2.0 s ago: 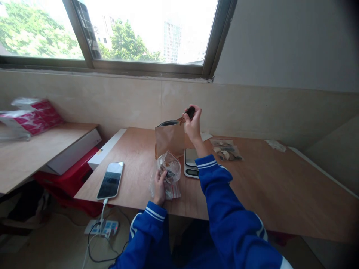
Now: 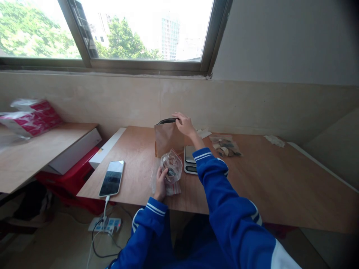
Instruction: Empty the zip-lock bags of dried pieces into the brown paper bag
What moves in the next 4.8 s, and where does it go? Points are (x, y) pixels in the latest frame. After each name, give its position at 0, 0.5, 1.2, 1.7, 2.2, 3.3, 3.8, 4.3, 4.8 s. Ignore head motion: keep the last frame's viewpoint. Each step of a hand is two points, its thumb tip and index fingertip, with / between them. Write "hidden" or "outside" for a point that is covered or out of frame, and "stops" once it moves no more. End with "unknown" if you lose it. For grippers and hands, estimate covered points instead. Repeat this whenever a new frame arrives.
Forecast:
handful of brown dried pieces: hidden hidden (170, 164) (170, 160) (172, 154) (171, 120) (173, 119) hidden hidden
right hand: (176, 120)/(171, 117) (178, 157)/(173, 161) (164, 170)/(166, 166) (167, 163)/(163, 162) (170, 155)/(166, 155) (170, 121)/(166, 118) (175, 120)/(169, 118) (176, 119)/(172, 120) (180, 158)/(174, 161)

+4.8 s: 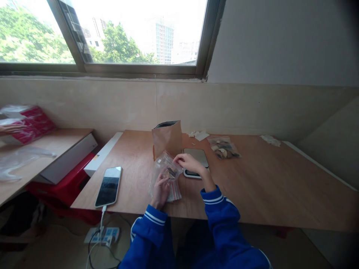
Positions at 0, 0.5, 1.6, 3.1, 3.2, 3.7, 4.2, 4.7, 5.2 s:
clear zip-lock bag: (167, 169) (171, 169) (171, 171) (184, 179) (189, 179) (184, 176) (175, 181) (169, 182) (169, 182)
left hand: (169, 177)/(167, 166) (169, 175)/(166, 173) (163, 174)/(162, 174) (170, 178)/(170, 180) (173, 179)/(174, 180) (179, 176)/(179, 178) (170, 173)/(165, 174) (161, 178)/(153, 171) (170, 181)/(170, 172)
right hand: (179, 162)/(174, 165) (170, 177)/(167, 170) (170, 122)/(166, 122) (199, 170)/(198, 167) (207, 168)/(205, 166) (185, 184)/(185, 176) (184, 195)/(182, 199) (218, 159)/(223, 153) (227, 158)/(226, 156)

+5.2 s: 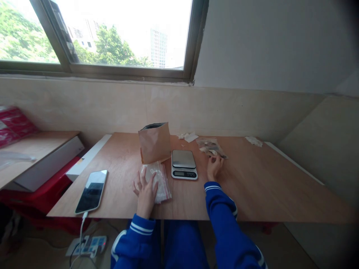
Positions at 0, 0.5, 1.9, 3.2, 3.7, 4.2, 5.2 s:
clear zip-lock bag of dried pieces: (211, 150) (201, 166) (172, 180) hidden (159, 173) (157, 172) (158, 170)
handful of dark and tan dried pieces: hidden hidden hidden (161, 169) (162, 172) (163, 165) (153, 110)
left hand: (156, 183)/(157, 174) (164, 192)/(166, 182) (162, 178)/(163, 189) unknown
right hand: (213, 159)/(212, 157) (220, 164)/(222, 165) (187, 174)/(188, 180) (156, 171)/(158, 162) (157, 171)/(157, 166) (159, 164)/(158, 160) (149, 111)/(151, 108)

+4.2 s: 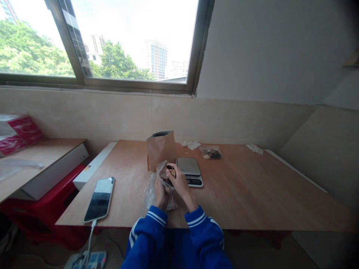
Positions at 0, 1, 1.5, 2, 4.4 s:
handful of dark and tan dried pieces: (171, 172) (161, 119) (160, 126) (164, 132) hidden
right hand: (167, 171)/(166, 166) (158, 120)/(159, 117) (158, 128)/(157, 124) (158, 128)/(156, 136) (176, 196)/(170, 191)

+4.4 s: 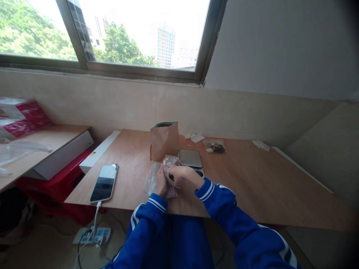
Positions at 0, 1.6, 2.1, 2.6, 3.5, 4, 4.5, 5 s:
clear zip-lock bag of dried pieces: (171, 171) (171, 171) (170, 170) (169, 169) (169, 169) (169, 169) (174, 173) (192, 178)
handful of brown dried pieces: (171, 176) (171, 174) (171, 169) (171, 163) (163, 121) (166, 124) hidden hidden
right hand: (177, 186)/(171, 181) (172, 184)/(166, 176) (168, 176)/(166, 170) (169, 169)/(166, 165) (162, 122)/(163, 119) (165, 125)/(162, 127) (172, 148)/(174, 148) (206, 164)/(201, 165)

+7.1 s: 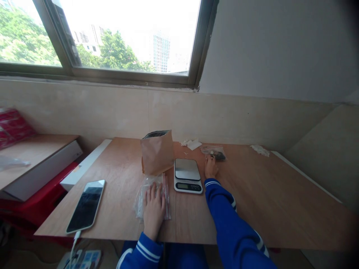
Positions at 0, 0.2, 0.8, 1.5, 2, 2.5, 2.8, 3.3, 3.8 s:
clear zip-lock bag of dried pieces: (214, 154) (215, 154) (228, 193) (184, 193) (170, 198) (167, 197) (165, 199) stops
left hand: (161, 197)/(162, 186) (161, 196)/(162, 186) (175, 194)/(175, 182) (188, 199)/(185, 201) (183, 202)/(184, 202) (175, 195)/(176, 203) (174, 196)/(176, 204) (176, 197)/(177, 206) (178, 201)/(175, 213)
right hand: (208, 160)/(207, 157) (210, 162)/(207, 160) (235, 191)/(239, 191) (199, 192)/(199, 188) (182, 197)/(181, 198) (177, 200)/(175, 202) (176, 199)/(174, 202) (177, 198)/(175, 201) (182, 196)/(181, 199)

